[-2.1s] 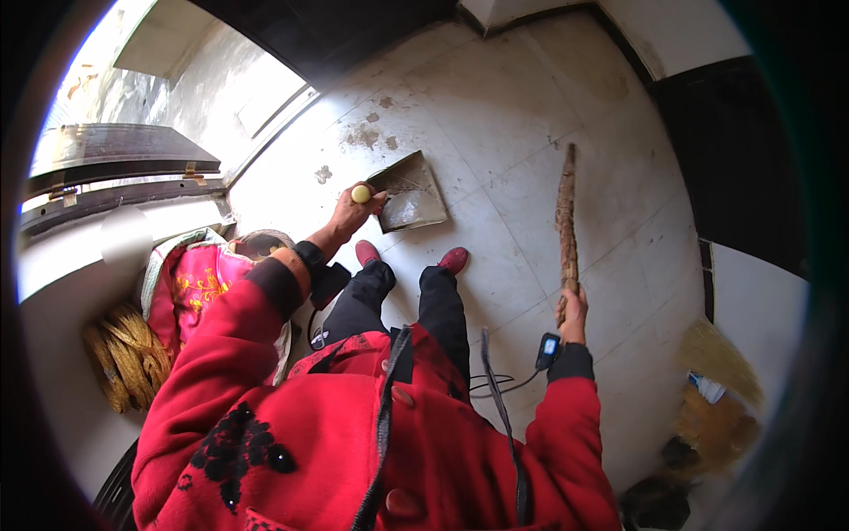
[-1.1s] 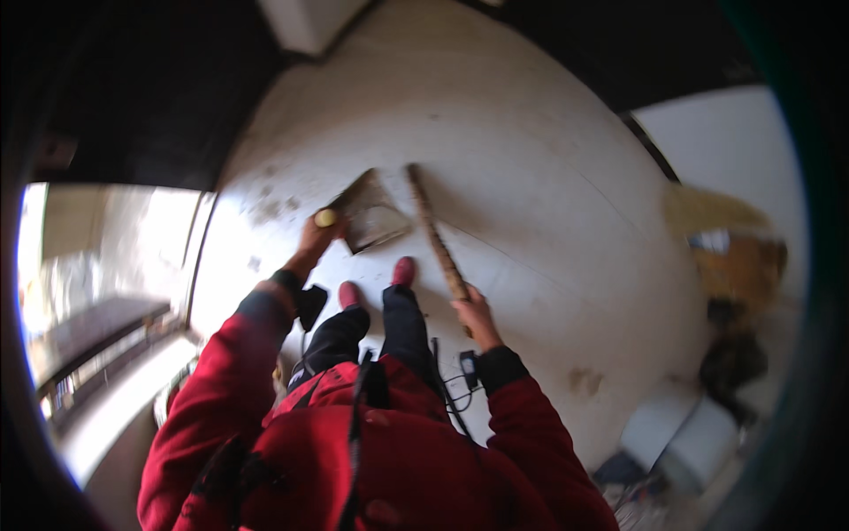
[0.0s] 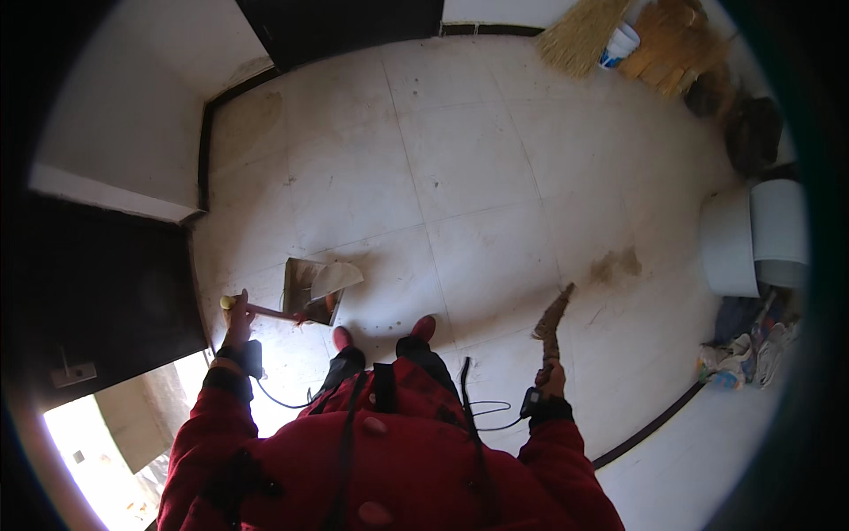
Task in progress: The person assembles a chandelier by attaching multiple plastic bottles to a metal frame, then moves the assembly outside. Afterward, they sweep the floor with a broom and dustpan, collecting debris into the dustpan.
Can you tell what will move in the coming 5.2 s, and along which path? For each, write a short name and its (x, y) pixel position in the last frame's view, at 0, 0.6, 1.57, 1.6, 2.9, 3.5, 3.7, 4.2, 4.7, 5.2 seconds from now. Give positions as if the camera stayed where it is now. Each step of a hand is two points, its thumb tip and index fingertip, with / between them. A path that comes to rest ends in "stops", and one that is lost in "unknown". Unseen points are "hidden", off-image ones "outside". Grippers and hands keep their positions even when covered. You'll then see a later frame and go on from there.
straw hand broom: (550, 332) (508, 251) (482, 207) (491, 211) (489, 232) (572, 275) (605, 317) (595, 268) (518, 215) (485, 232)
long-handled dustpan: (313, 291) (395, 210) (429, 187) (428, 187) (436, 183) (438, 186) (448, 201) (443, 190) (415, 203) (405, 213)
clear plastic scrap: (336, 277) (419, 214) (418, 183) (418, 181) (437, 181) (441, 190) (450, 205) (447, 192) (421, 205) (405, 219)
left hand: (241, 291)/(239, 299) (343, 205)/(337, 209) (393, 177)/(386, 180) (393, 176)/(386, 179) (395, 176)/(390, 177) (385, 169)/(379, 172) (383, 183)/(378, 187) (377, 179)/(372, 184) (380, 205)/(375, 209) (385, 213)/(380, 218)
right hand: (548, 360)/(547, 368) (525, 300)/(527, 298) (517, 276)/(519, 269) (519, 271)/(521, 263) (511, 287)/(516, 281) (575, 331)/(577, 331) (599, 352)/(599, 355) (604, 305)/(602, 305) (552, 258)/(551, 250) (571, 254)/(562, 242)

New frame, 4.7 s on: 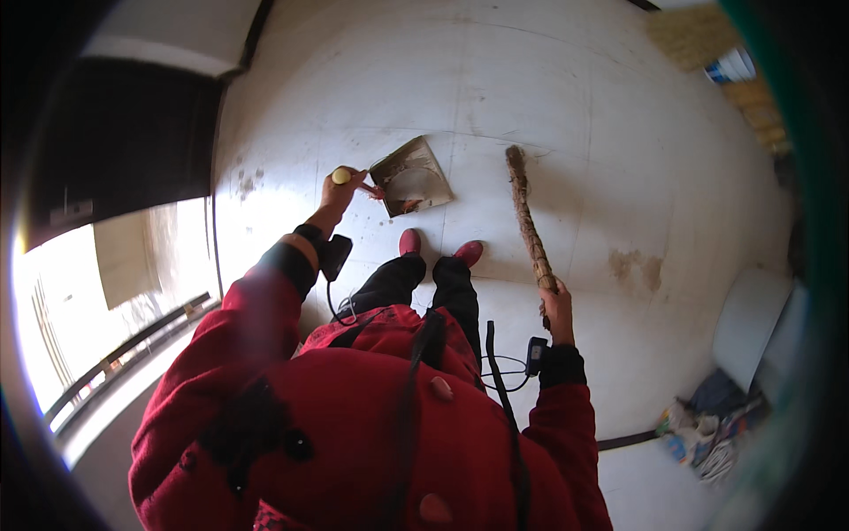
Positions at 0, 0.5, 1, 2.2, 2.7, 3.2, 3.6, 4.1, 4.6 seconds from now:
straw hand broom: (528, 226) (474, 240) (468, 223) (503, 252) (494, 223) (558, 242) (563, 236) (521, 222) (489, 201)
long-handled dustpan: (410, 178) (392, 188) (397, 192) (379, 200) (364, 201) (361, 195) (354, 210) (345, 235) (343, 234)
clear plastic scrap: (415, 182) (393, 192) (408, 195) (390, 193) (373, 198) (366, 190) (363, 206) (352, 238) (350, 238)
left hand: (367, 171)/(362, 174) (370, 184)/(365, 184) (386, 186)/(377, 180) (308, 217)/(317, 221) (298, 218)/(306, 224) (287, 221)/(296, 228) (287, 227)/(296, 229) (302, 237)/(305, 243) (319, 238)/(320, 244)
right hand: (541, 292)/(547, 279) (550, 315)/(552, 292) (518, 273)/(524, 253) (603, 324)/(603, 295) (610, 318)/(611, 284) (622, 313)/(625, 285) (605, 276)/(604, 278) (558, 250)/(560, 253) (543, 242)/(547, 233)

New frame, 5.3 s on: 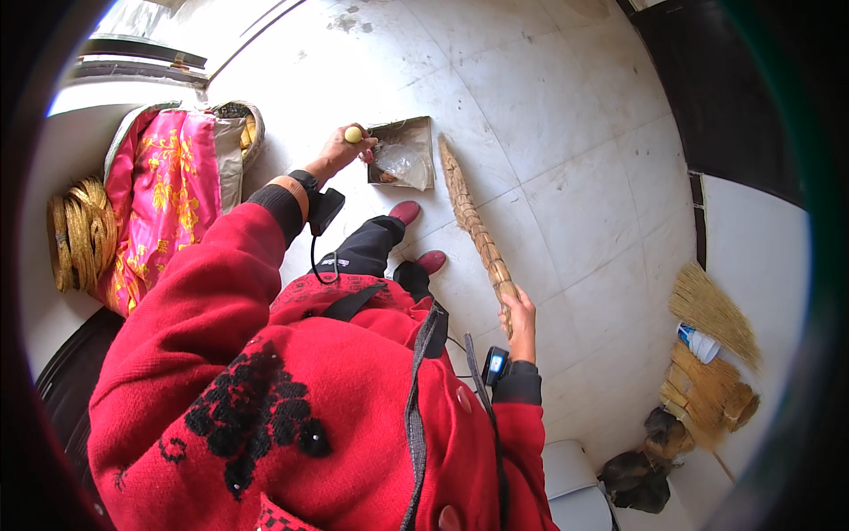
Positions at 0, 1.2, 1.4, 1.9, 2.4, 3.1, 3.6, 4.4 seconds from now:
straw hand broom: (472, 223) (457, 207) (486, 191) (488, 162) (474, 154) (556, 158) (513, 135) (496, 120)
long-handled dustpan: (401, 154) (395, 154) (395, 150) (390, 127) (391, 129) (397, 138) (397, 142) (397, 146)
clear plastic scrap: (405, 163) (399, 164) (396, 157) (393, 136) (396, 137) (403, 145) (402, 148) (404, 153)
left hand: (375, 139)/(370, 140) (372, 142)/(367, 145) (361, 136)/(356, 141) (365, 123)/(360, 128) (367, 136)/(357, 131) (373, 142)/(365, 140) (377, 144)/(369, 146) (389, 143)/(378, 149)
right hand: (503, 294)/(509, 283) (495, 278)/(502, 265) (510, 258)/(518, 246) (524, 213)/(533, 193) (521, 208)/(527, 189) (585, 205)/(586, 201) (579, 188)/(579, 175) (560, 159)/(558, 143)

